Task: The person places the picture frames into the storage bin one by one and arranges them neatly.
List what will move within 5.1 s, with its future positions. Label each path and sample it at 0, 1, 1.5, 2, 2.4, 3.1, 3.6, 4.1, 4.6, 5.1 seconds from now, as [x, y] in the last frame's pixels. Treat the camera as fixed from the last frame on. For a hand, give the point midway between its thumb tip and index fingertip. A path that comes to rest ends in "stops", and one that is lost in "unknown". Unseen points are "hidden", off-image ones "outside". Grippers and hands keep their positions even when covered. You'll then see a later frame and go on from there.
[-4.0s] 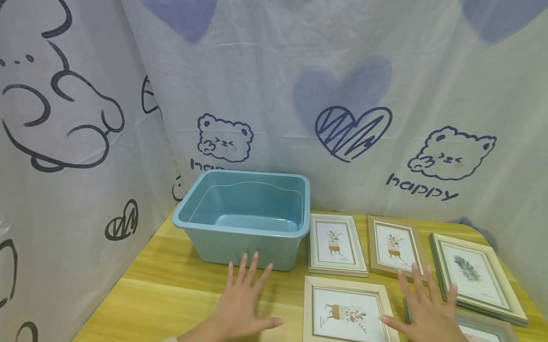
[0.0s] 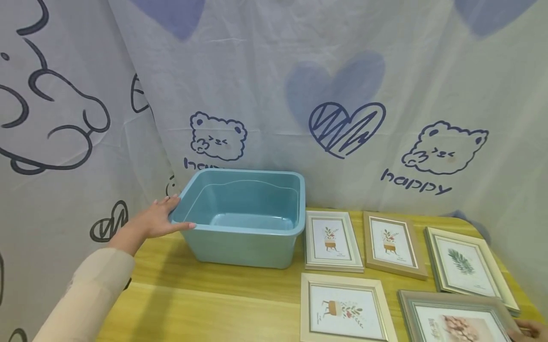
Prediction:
gray picture frame with pink bouquet print: hidden hidden hidden [447, 262] [427, 231] [389, 203] [354, 177] [321, 171] [302, 181] [298, 194]

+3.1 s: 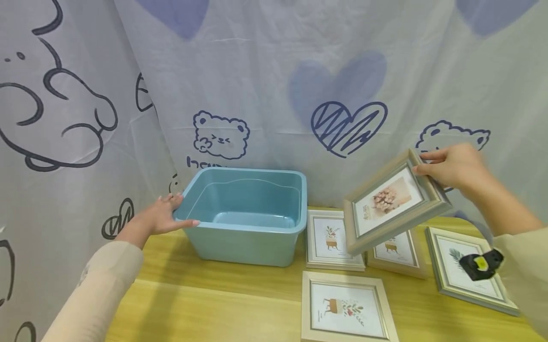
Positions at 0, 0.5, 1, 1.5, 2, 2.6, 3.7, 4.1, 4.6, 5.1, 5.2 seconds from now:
gray picture frame with pink bouquet print: [390, 201] [356, 176] [323, 169] [304, 180] [299, 193] [292, 202] [291, 206] [291, 206] [294, 206] stops
right hand: [407, 162] [377, 140] [352, 139] [330, 153] [321, 169] [306, 176] [293, 190] [291, 189] [292, 184] [312, 185] [317, 187]

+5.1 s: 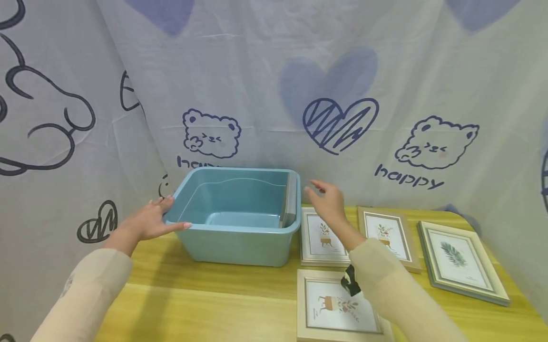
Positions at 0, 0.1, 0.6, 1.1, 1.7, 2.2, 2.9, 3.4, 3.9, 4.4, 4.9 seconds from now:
cream picture frame with potted flower print: [340, 305] [340, 305] [340, 305] [340, 305] [340, 305] [340, 305] [341, 303] [339, 300] [337, 298] [337, 290] [347, 279]
right hand: [305, 184] [310, 187] [333, 211] [352, 234] [362, 258] [372, 274] [369, 293] [369, 286] [365, 276] [362, 258] [359, 244]

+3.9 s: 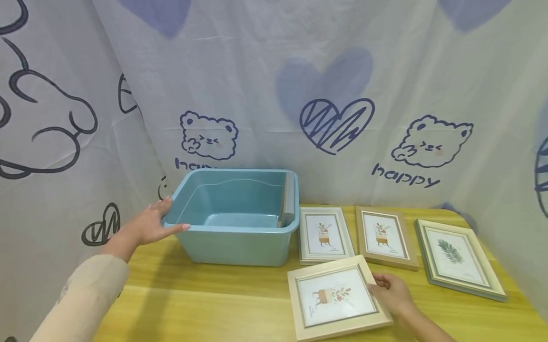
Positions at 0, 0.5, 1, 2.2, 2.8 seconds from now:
cream picture frame with potted flower print: [336, 296] [335, 289] [344, 278] [351, 246] hidden
right hand: [363, 275] [360, 257] [357, 243] [353, 203] unknown

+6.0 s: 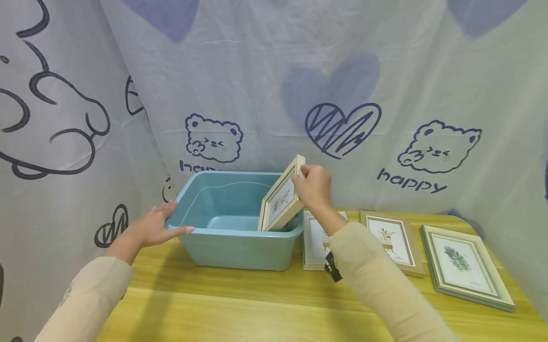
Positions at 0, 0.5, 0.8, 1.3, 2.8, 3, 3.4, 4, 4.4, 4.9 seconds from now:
cream picture frame with potted flower print: [283, 197] [281, 202] stops
right hand: [295, 177] [285, 189] [283, 194] [279, 195] [282, 188] [289, 191] [306, 192] [329, 204] [340, 216] [344, 229]

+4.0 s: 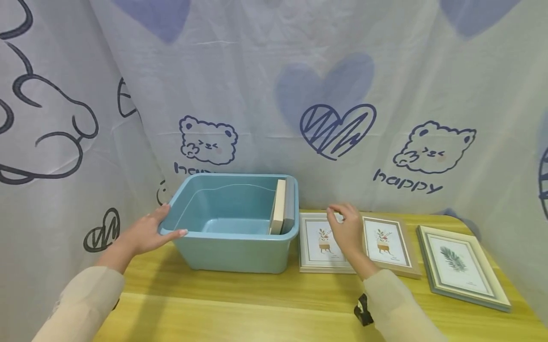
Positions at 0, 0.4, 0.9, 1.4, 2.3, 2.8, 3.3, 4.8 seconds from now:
white picture frame with potted flower print: [325, 241] [325, 241] [325, 241] [325, 241] [316, 245] [313, 244] [317, 251] [321, 264]
right hand: [324, 206] [336, 218] [340, 231] [342, 237] [337, 246] [335, 250] [336, 252] [341, 248]

